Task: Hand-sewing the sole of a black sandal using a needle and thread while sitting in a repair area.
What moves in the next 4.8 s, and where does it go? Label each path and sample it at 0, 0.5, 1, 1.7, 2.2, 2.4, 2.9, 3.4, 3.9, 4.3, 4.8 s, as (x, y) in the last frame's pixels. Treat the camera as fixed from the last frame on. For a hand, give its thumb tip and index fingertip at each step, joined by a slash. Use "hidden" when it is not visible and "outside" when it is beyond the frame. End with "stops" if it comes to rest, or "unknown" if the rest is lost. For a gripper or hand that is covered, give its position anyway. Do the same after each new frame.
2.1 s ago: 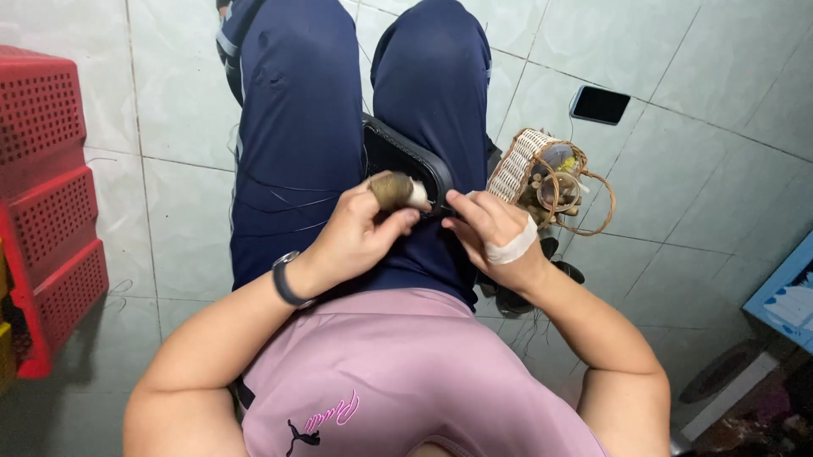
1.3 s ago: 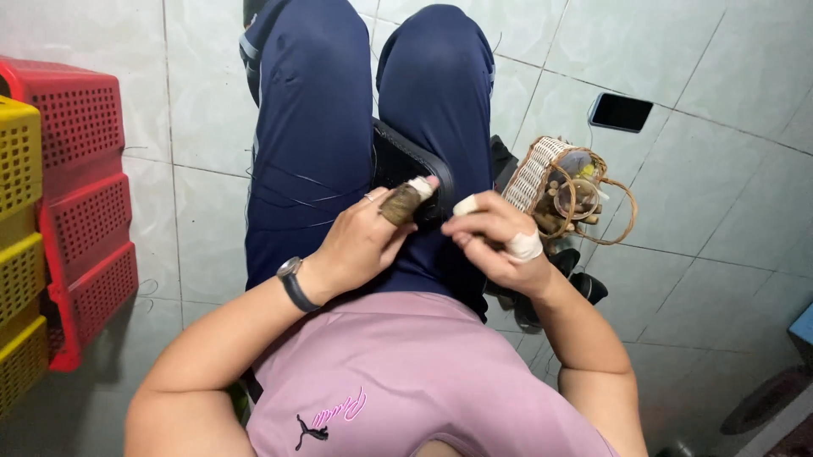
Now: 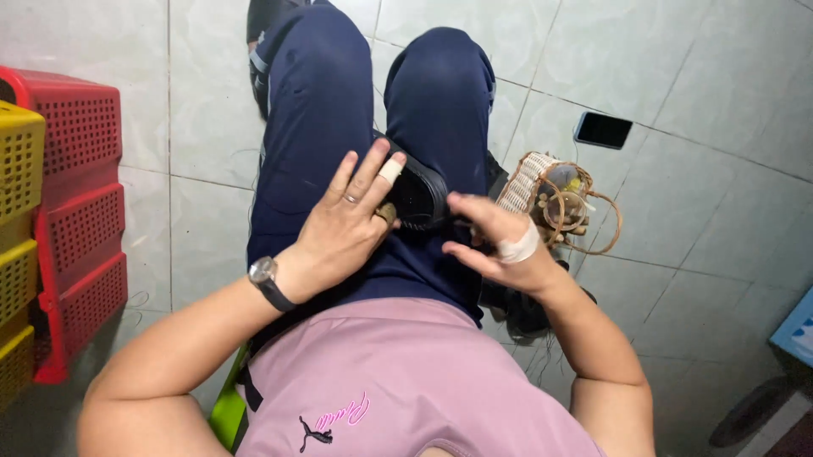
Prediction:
black sandal: (414, 188) (414, 188) (414, 188) (417, 163) (408, 175) (415, 169) (412, 173) (410, 167) (409, 174) (409, 174) (406, 166)
wooden-handled sewing needle (awl): (473, 230) (459, 213) (475, 209) (468, 211) (459, 207) (455, 208) (451, 213) (514, 226) (473, 224) (474, 218) (460, 237)
black thread: (413, 221) (420, 164) (320, 189) (325, 123) (333, 173) (313, 182) (315, 200) (323, 202) (310, 200) (308, 200) (302, 205)
left hand: (402, 217)/(391, 203) (419, 143)/(420, 155) (166, 132)/(120, 88) (436, 206)/(419, 183) (271, 132)/(248, 106) (423, 200)/(420, 200) (419, 211)/(418, 188) (443, 221)/(447, 196) (407, 238)/(390, 236) (407, 245)/(399, 238) (424, 252)/(429, 204)
right hand: (444, 247)/(447, 199) (451, 192)/(427, 180) (482, 211)/(448, 197) (472, 221)/(445, 197) (473, 217)/(454, 196) (469, 217)/(454, 196) (449, 222)/(441, 198) (533, 250)/(491, 215) (443, 229)/(444, 220) (441, 217)/(451, 217) (428, 238)/(423, 232)

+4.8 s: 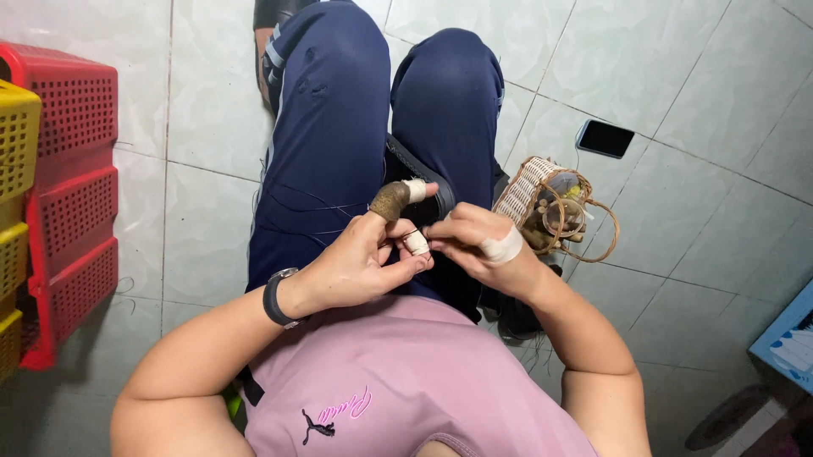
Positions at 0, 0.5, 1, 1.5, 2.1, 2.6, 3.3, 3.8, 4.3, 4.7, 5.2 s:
black sandal: (417, 171) (416, 194) (416, 194) (416, 194) (417, 170) (419, 169) (419, 166) (419, 170) (412, 184) (412, 184) (412, 171)
wooden-handled sewing needle (awl): (467, 246) (762, 209) (479, 228) (535, 201) (485, 209) (456, 212) (502, 216) (479, 231) (797, 216) (472, 229) (503, 191)
black thread: (311, 207) (322, 203) (460, 218) (425, 215) (316, 187) (315, 197) (325, 200) (424, 209) (332, 191) (433, 205) (445, 209)
left hand: (432, 260)/(440, 212) (256, 133)/(216, 78) (450, 175)/(452, 200) (385, 229)/(370, 215) (433, 223)/(419, 198) (437, 217)/(418, 197) (448, 218)/(441, 209) (420, 233)/(433, 180) (196, 147)/(210, 83) (416, 206)/(428, 234) (442, 238)/(434, 225)
right hand: (436, 245)/(430, 239) (744, 199)/(736, 193) (458, 214)/(447, 200) (491, 218)/(488, 198) (486, 220)/(455, 205) (458, 221)/(450, 204) (511, 235)/(470, 207) (456, 236)/(443, 230) outside (460, 213)/(449, 195) (476, 213)/(468, 173)

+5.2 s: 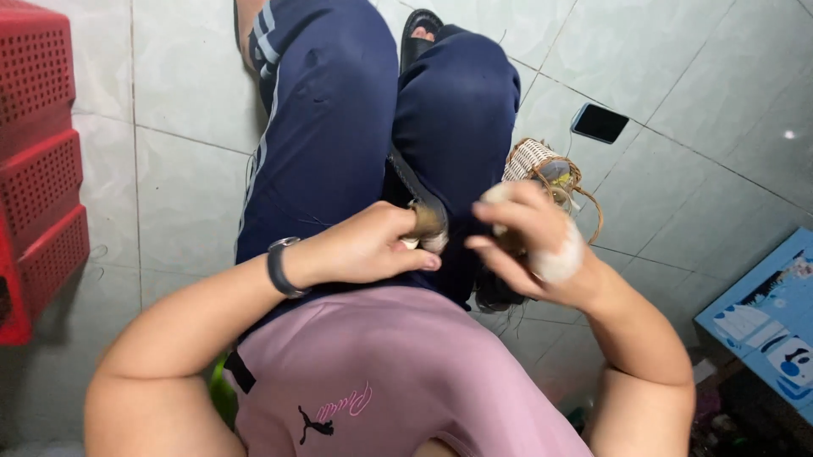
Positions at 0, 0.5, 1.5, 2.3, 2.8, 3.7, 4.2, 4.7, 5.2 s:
black sandal: (412, 190) (415, 193) (415, 195) (386, 193) (392, 205) (403, 224) stops
wooden-handled sewing needle (awl): (506, 228) (481, 219) (451, 233) (421, 262) (419, 266) (446, 289) (450, 304) (503, 279) (439, 283)
black thread: (445, 239) (301, 177) (305, 217) (300, 234) (297, 243) (317, 240) (316, 238) (282, 217) (411, 228)
left hand: (440, 267)/(432, 250) (402, 223)/(406, 204) (415, 244)/(397, 240) (394, 271)/(385, 260) (402, 263)/(386, 266) (397, 293)/(396, 268) (377, 288)/(364, 271) (368, 269)/(378, 222) (421, 191)/(419, 206)
right hand: (476, 246)/(472, 208) (483, 230)/(448, 216) (477, 240)/(466, 234) (425, 277)/(425, 260) (419, 276)/(418, 261) (419, 303)/(423, 299) (423, 322)/(429, 318) (480, 266)/(491, 246) (436, 261)/(413, 246)

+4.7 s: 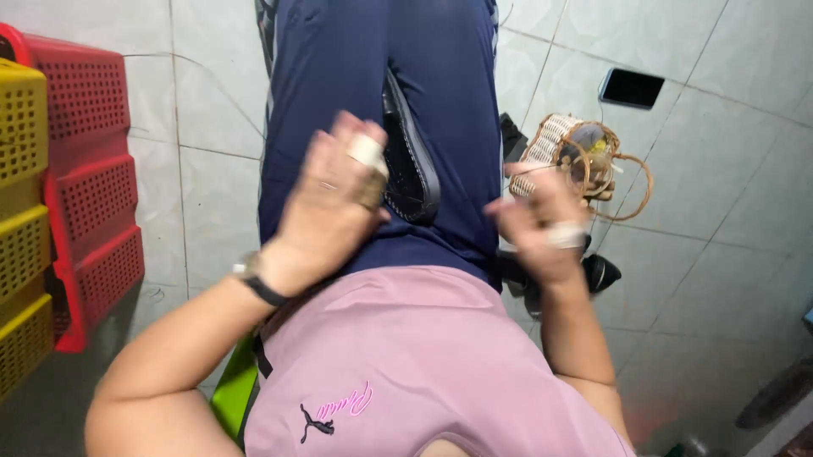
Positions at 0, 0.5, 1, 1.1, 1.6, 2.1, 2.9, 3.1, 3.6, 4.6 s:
black sandal: (409, 150) (409, 150) (409, 150) (409, 150) (405, 139) (401, 132) (396, 126) (399, 133) (396, 127) (396, 127)
wooden-handled sewing needle (awl): (531, 209) (456, 215) (477, 199) (473, 199) (478, 196) (441, 198) (529, 188) (481, 211) (491, 191) (444, 199)
black thread: (286, 159) (414, 150) (330, 187) (332, 188) (325, 179) (314, 180) (325, 182) (318, 178) (416, 195) (394, 153)
left hand: (383, 221)/(383, 156) (415, 92)/(417, 115) (178, 93)/(124, 77) (136, 119)/(94, 131) (427, 209)/(415, 179) (428, 205)/(403, 191) (434, 206)/(430, 191) (422, 212)/(404, 198) (391, 198)/(381, 184) (369, 67)/(382, 98)
right hand: (504, 201)/(511, 172) (450, 192)/(423, 178) (466, 212)/(444, 188) (463, 209)/(440, 188) (480, 202)/(438, 187) (457, 211)/(436, 191) (548, 216)/(505, 182) (455, 216)/(446, 208) (457, 206)/(466, 208) (438, 179)/(411, 176)

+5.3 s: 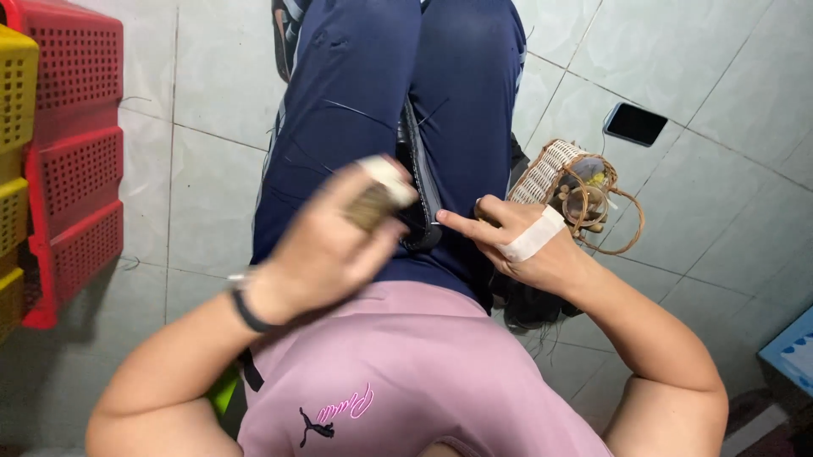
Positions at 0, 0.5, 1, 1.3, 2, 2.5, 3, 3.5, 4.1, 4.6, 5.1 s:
black sandal: (419, 168) (416, 158) (415, 149) (413, 154) (419, 171) (412, 172) (413, 180) stops
wooden-handled sewing needle (awl): (478, 222) (451, 229) (434, 244) (431, 241) (478, 268) (451, 287) (438, 279) (564, 285) (455, 253) (450, 260) (452, 249)
black thread: (330, 146) (318, 194) (340, 176) (336, 179) (331, 200) (329, 201) (386, 261) (354, 207) (403, 248) (431, 181) (332, 190)
left hand: (397, 223)/(412, 192) (432, 246)/(420, 212) (427, 258)/(419, 224) (407, 251)/(398, 246) (430, 260)/(424, 249) (410, 262)/(402, 245) (404, 299)/(400, 221) (345, 244)/(315, 256) (387, 250)/(360, 250) (465, 111)/(469, 126) (277, 183)/(266, 180)
right hand: (476, 232)/(444, 215) (463, 240)/(434, 220) (445, 254)/(436, 241) (445, 254)/(435, 239) (483, 291)/(456, 249) (429, 290)/(420, 289) (418, 271)/(406, 267) (567, 281)/(565, 286) (440, 255)/(440, 229) (441, 232)/(424, 215) (459, 263)/(443, 229)

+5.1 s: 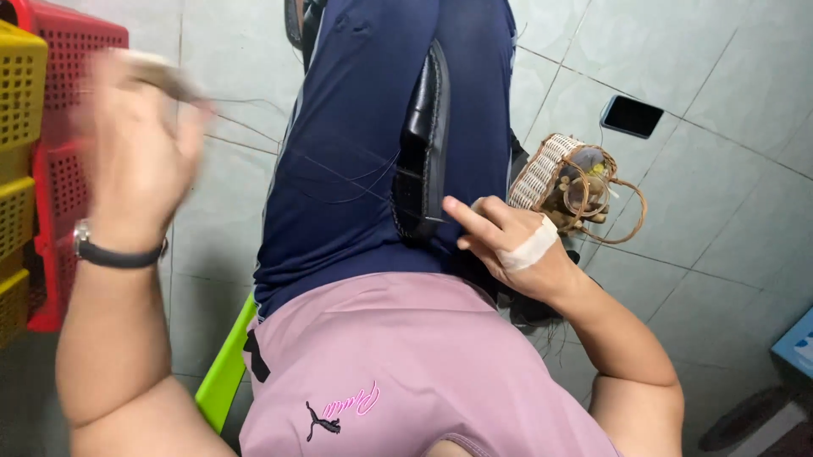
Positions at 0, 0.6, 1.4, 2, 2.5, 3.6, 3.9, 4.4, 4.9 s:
black sandal: (422, 142) (424, 123) (420, 125) (423, 132) (427, 132) (419, 149) (419, 149) (407, 149) (387, 154)
wooden-handled sewing needle (awl): (457, 221) (474, 213) (438, 217) (435, 221) (471, 233) (748, 317) (455, 246) (493, 251) (405, 235)
black thread: (337, 175) (319, 175) (319, 182) (333, 180) (341, 184) (450, 215) (341, 176) (406, 194) (291, 177)
left hand: (284, 162)/(273, 161) (428, 222)/(415, 194) (432, 223)/(415, 202) (409, 239)/(415, 237) (435, 250)/(435, 201) (348, 192)/(344, 184) (37, 143)/outside (400, 244)/(382, 185) (362, 254)/(354, 189)
right hand: (465, 237)/(448, 201) (476, 224)/(442, 207) (454, 228)/(435, 209) (453, 236)/(437, 209) (470, 242)/(440, 216) (699, 339)/(711, 341) (449, 238)/(433, 208) (479, 247)/(479, 223) (398, 251)/(371, 229)

